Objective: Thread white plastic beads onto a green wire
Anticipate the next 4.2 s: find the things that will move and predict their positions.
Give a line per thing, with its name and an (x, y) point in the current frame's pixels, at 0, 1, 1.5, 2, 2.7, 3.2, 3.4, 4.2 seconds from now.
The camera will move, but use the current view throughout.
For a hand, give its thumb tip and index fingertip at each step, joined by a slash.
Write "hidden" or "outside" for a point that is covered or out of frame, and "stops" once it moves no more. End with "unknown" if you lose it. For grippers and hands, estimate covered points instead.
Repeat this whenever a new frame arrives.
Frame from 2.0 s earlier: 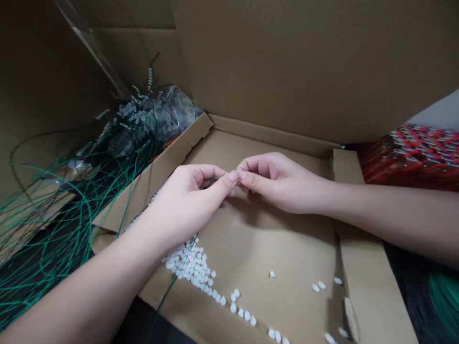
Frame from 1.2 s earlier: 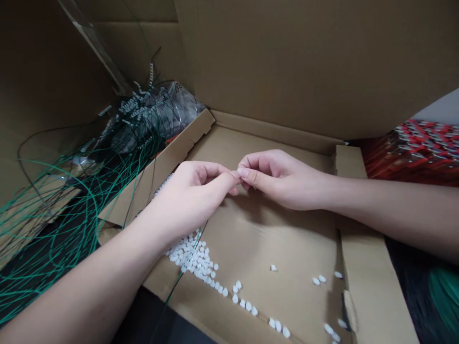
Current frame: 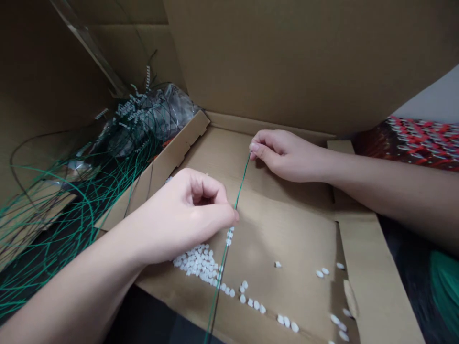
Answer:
green wire with threaded beads: (232, 225) (206, 250) (203, 250) (204, 251) (194, 258) (194, 253) (194, 250) (205, 246)
white plastic bead: (278, 264) (278, 264) (278, 264) (278, 264) (278, 264) (246, 195) (237, 174) (240, 175)
left hand: (233, 219)/(221, 229) (243, 192)/(235, 204) (243, 189)/(237, 198) (242, 188)/(236, 205) (235, 179)/(232, 189) (233, 176)/(230, 186) (236, 176)/(235, 186) (241, 175)/(233, 201)
right hand: (248, 149)/(250, 159) (237, 179)/(241, 184) (237, 175)/(242, 183) (237, 176)/(242, 180) (300, 299)/(291, 266) unknown

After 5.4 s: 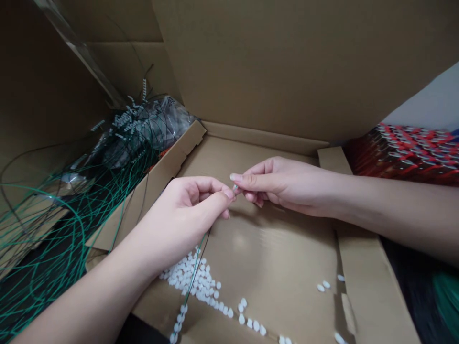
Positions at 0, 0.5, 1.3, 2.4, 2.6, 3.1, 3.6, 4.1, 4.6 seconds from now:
green wire with threaded beads: (199, 263) (196, 267) (193, 272) (193, 271) (192, 271) (193, 271) (195, 269) stops
white plastic bead: (235, 187) (233, 189) (237, 195) (235, 197) (235, 199) (235, 195) (236, 192) stops
left hand: (238, 190)/(232, 213) (235, 192)/(230, 210) (235, 199)/(226, 216) (237, 199)/(229, 214) (235, 201)/(230, 213) (235, 195)/(227, 216) (239, 203)/(232, 212) stops
right hand: (229, 187)/(238, 198) (230, 189)/(237, 200) (227, 202)/(243, 208) (227, 201)/(243, 212) (227, 201)/(243, 214) (228, 197)/(243, 212) (230, 196)/(238, 204) stops

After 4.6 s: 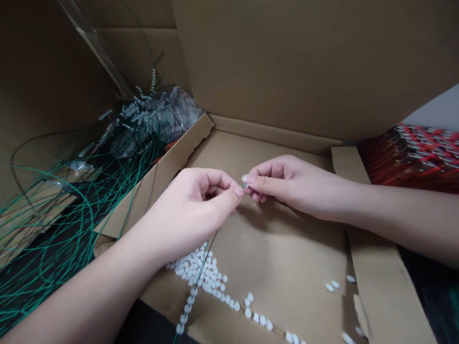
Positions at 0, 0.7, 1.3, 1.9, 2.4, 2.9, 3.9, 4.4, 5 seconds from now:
green wire with threaded beads: (204, 259) (204, 260) (202, 260) (201, 258) (203, 259) (212, 259) (235, 242) (225, 263) (216, 257)
left hand: (250, 194)/(242, 206) (246, 192)/(241, 203) (247, 191)/(241, 204) (247, 195)/(241, 203) (251, 196)/(244, 206) (243, 188)/(240, 203) (245, 187)/(238, 211) (250, 187)/(244, 203) (234, 174)/(231, 192)
right hand: (239, 190)/(249, 200) (240, 189)/(249, 200) (239, 190)/(250, 202) (240, 189)/(250, 198) (237, 192)/(254, 200) (238, 182)/(255, 196) (255, 161)/(260, 172) (246, 179)/(248, 187) (260, 318)/(251, 312)

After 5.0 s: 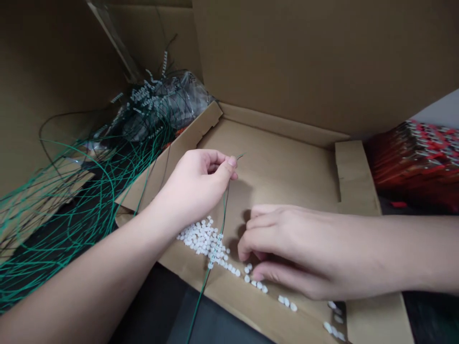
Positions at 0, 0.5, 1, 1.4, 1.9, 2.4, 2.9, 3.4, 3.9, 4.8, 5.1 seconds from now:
white plastic bead: (250, 267) (247, 259) (258, 158) (257, 158) (257, 157) (257, 157) (255, 160) (255, 159) (255, 160) (254, 165) (254, 167)
left hand: (243, 160)/(238, 177) (244, 163)/(237, 181) (257, 170)/(254, 181) (257, 166)/(250, 181) (255, 165)/(249, 179) (254, 170)/(250, 183) (250, 167)/(241, 187) (254, 163)/(247, 183) (253, 164)/(244, 184) (254, 168)/(248, 186) (254, 164)/(251, 185)
right hand: (259, 280)/(251, 277) (254, 259)/(255, 264) (254, 167)/(264, 175) (259, 165)/(264, 167) (258, 165)/(265, 169) (255, 163)/(263, 170) (254, 168)/(264, 174) (256, 163)/(264, 172) (255, 159)/(263, 173) (251, 169)/(265, 182) (252, 170)/(264, 184)

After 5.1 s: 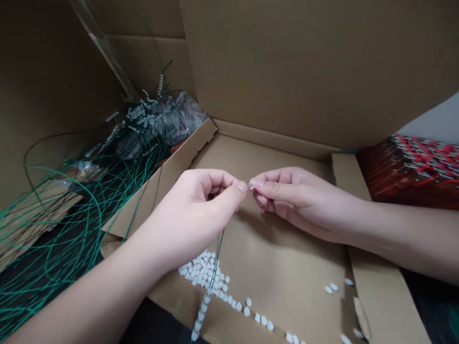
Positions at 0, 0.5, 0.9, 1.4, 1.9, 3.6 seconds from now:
green wire with threaded beads: (215, 266) (215, 264) (215, 265) (216, 264) (218, 265) (235, 242)
right hand: (249, 191)/(263, 204) (246, 190)/(263, 203) (246, 189)/(265, 204) (246, 189)/(264, 205) (248, 191)/(261, 206) (253, 165)/(262, 174)

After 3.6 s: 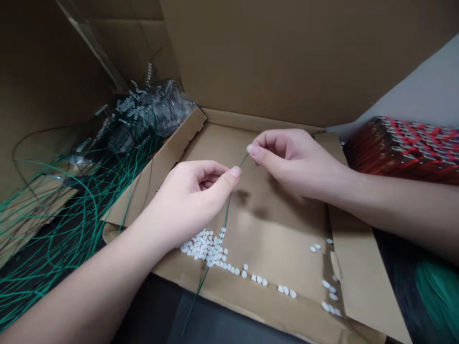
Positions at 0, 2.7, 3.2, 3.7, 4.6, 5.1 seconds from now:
green wire with threaded beads: (224, 227) (209, 259) (210, 245) (211, 239) (211, 243) (211, 244)
white plastic bead: hidden (328, 229) (256, 182) (255, 177) stops
left hand: (243, 174)/(237, 192) (255, 182)/(241, 191) (246, 178)/(234, 203) (247, 174)/(237, 198) (250, 176)/(243, 194) (249, 176)/(240, 198)
right hand: (241, 154)/(251, 163) (347, 246)/(338, 251) (260, 191)/(253, 196) (257, 179)/(253, 192) (256, 184)/(256, 194) (255, 184)/(252, 192)

